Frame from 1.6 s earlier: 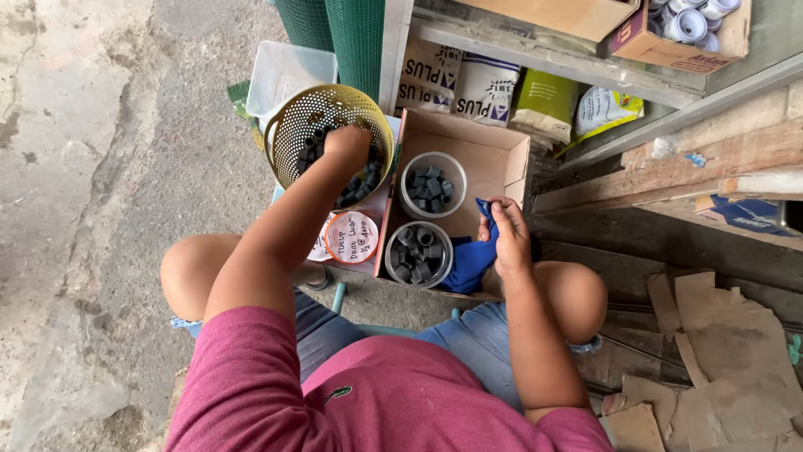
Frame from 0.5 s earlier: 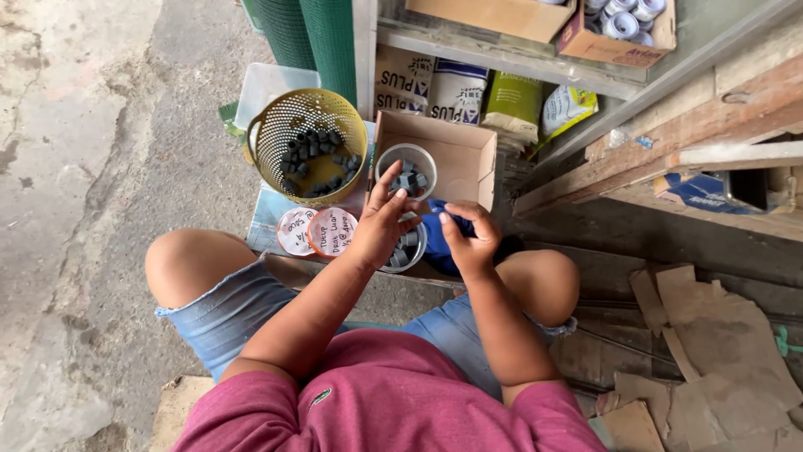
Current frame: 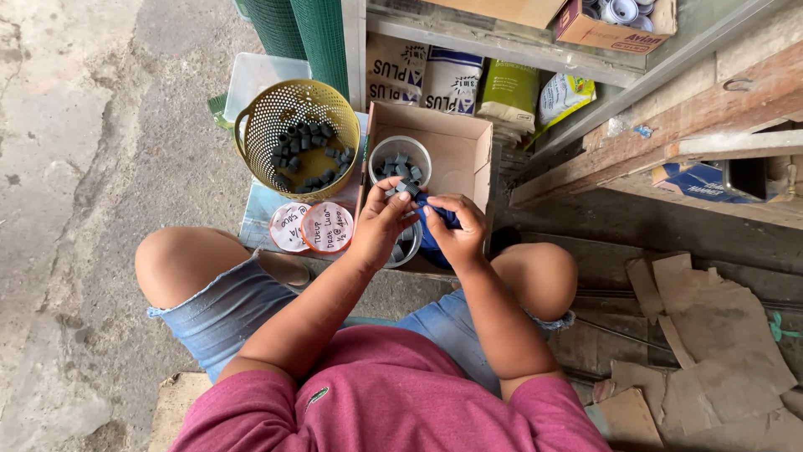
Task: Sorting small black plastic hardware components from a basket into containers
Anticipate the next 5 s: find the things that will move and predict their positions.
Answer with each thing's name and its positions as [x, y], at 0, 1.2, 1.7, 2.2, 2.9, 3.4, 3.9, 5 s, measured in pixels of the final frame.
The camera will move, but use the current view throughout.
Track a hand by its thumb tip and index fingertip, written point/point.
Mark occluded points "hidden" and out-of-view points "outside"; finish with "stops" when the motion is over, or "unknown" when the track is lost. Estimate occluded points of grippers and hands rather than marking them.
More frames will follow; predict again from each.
blue cloth: [433, 231] [425, 243] [433, 254] [426, 252] [431, 250] [425, 250] [433, 252] [434, 260]
small dark plastic pipe fitting: [408, 191] [410, 203] [417, 208] [411, 201] [416, 204] [408, 200] [421, 211] [418, 220]
left hand: [405, 195]/[401, 180] [410, 210]/[398, 196] [422, 222]/[406, 201] [410, 209]/[396, 192] [412, 212]/[402, 194] [407, 209]/[395, 193] [425, 224]/[414, 203] [421, 237]/[413, 208]
right hand: [425, 204]/[429, 201] [423, 212]/[428, 200] [434, 206]/[439, 199] [427, 208]/[425, 200] [429, 214]/[443, 210] [419, 213]/[424, 209] [432, 218]/[443, 209] [430, 228]/[441, 222]

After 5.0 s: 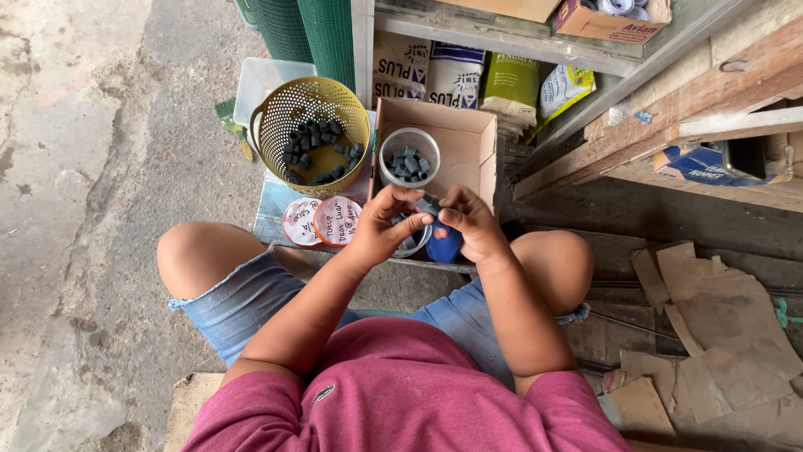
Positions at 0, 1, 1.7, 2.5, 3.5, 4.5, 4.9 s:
blue cloth: [444, 245] [436, 239] [435, 218] [432, 256] [408, 260] [403, 251] [397, 247]
small dark plastic pipe fitting: [428, 206] [417, 196] [412, 187] [423, 205] [403, 205] [390, 206] [387, 193]
left hand: [431, 222]/[423, 194] [422, 206]/[409, 189] [413, 194]/[397, 182] [424, 211]/[414, 195] [405, 215]/[391, 200] [392, 217]/[380, 203] [384, 204]/[373, 190]
right hand: [439, 213]/[450, 208] [429, 204]/[434, 196] [422, 204]/[426, 192] [440, 215]/[443, 203] [416, 214]/[419, 208] [402, 212]/[411, 210] [393, 201]/[401, 201]

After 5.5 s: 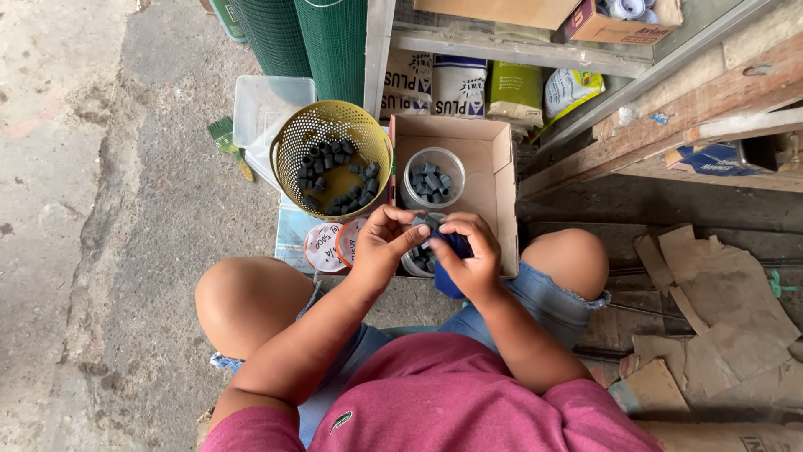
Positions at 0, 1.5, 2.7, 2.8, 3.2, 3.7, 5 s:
left hand: [427, 228]/[413, 219] [441, 239]/[440, 217] [446, 238]/[435, 212] [439, 235]/[431, 211] [443, 240]/[432, 209] [445, 235]/[436, 206] [420, 230]/[421, 204]
right hand: [433, 235]/[443, 230] [443, 243]/[455, 236] [453, 233]/[465, 221] [450, 231]/[461, 218] [450, 234]/[461, 227] [450, 226]/[446, 232] [450, 225]/[453, 216]

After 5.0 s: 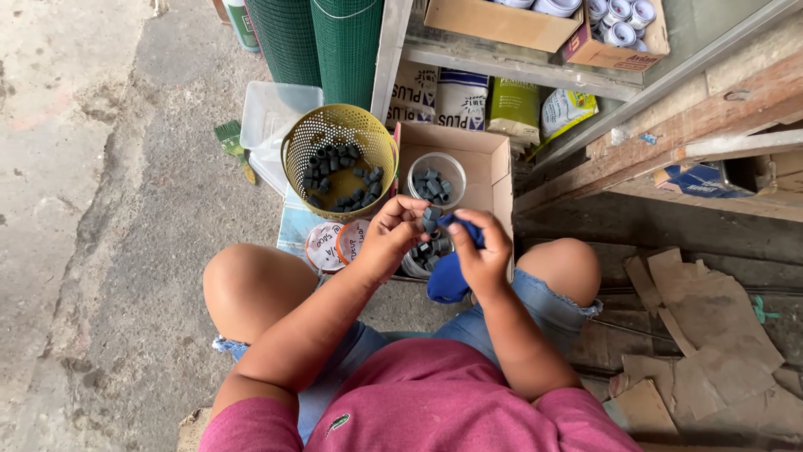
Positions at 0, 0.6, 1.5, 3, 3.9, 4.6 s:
blue cloth: [448, 275] [454, 269] [457, 278] [455, 276] [457, 244] [451, 260]
small dark plastic pipe fitting: [430, 220] [425, 218] [432, 219] [429, 209] [411, 194] [417, 213]
left hand: [425, 228]/[427, 204] [419, 227]/[423, 204] [433, 229]/[424, 214] [431, 223]/[422, 201] [398, 192]/[407, 182] [402, 204]/[417, 202]
right hand: [455, 222]/[459, 214] [463, 212]/[465, 207] [456, 227]/[452, 224] [456, 220]/[447, 216] [452, 188]/[442, 180] [438, 201]/[422, 185]

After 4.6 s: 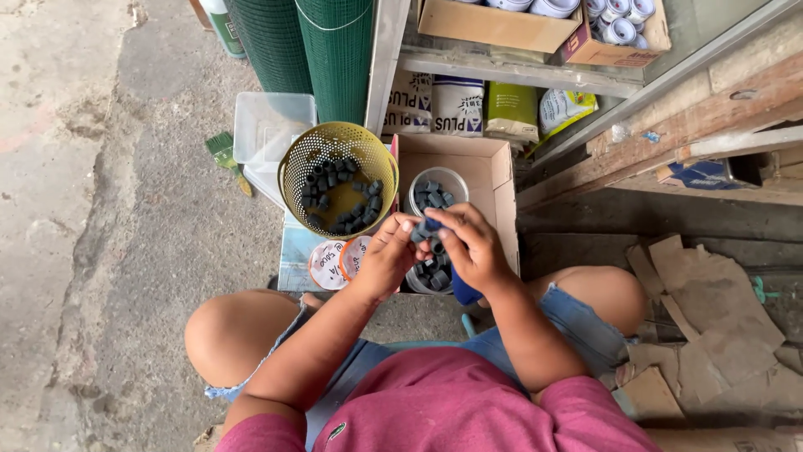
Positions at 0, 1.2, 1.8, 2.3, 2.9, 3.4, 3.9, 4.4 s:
blue cloth: [463, 288] [470, 307] [464, 309] [463, 309] [460, 308] [456, 274] [464, 295] [465, 297]
small dark plastic pipe fitting: [423, 232] [437, 241] [433, 240] [433, 239] [436, 229] [431, 231] [443, 233] [445, 239]
left hand: [407, 225]/[422, 221] [426, 233]/[442, 233] [418, 228]/[435, 229] [420, 227]/[439, 223] [422, 229]/[429, 212] [422, 226]/[421, 221] [438, 238]/[441, 220] [435, 236]/[441, 224]
right hand: [447, 227]/[429, 212] [476, 258]/[465, 255] [449, 259]/[439, 254] [445, 258]/[433, 254] [448, 254]/[438, 241] [434, 252]/[445, 230] [454, 246]/[456, 232] [445, 254]/[455, 235]

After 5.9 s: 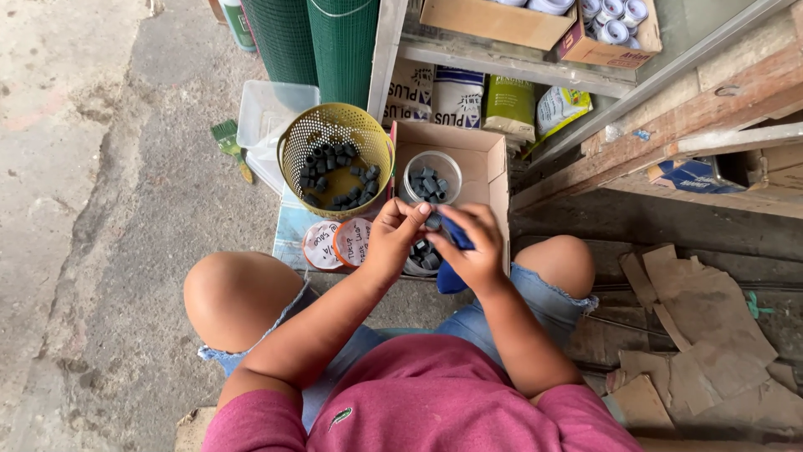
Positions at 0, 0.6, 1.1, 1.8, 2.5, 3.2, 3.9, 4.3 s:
blue cloth: [450, 270] [448, 274] [445, 273] [484, 246] [477, 261] [479, 260] [480, 254] [488, 255]
small dark plastic pipe fitting: hidden hidden hidden hidden hidden hidden [377, 137] [449, 189]
left hand: [424, 205]/[417, 217] [422, 201]/[411, 217] [422, 202]/[410, 220] [400, 181]/[401, 186] [424, 249]/[422, 249] [329, 163]/[335, 154] [386, 156]/[376, 135] [449, 206]/[448, 175]
right hand: [431, 231]/[443, 207] [430, 230]/[424, 227] [424, 232]/[424, 225] [531, 176]/[527, 181] [475, 216]/[477, 216] [491, 214]/[492, 209] [496, 208]/[496, 200] [504, 219]/[512, 201]

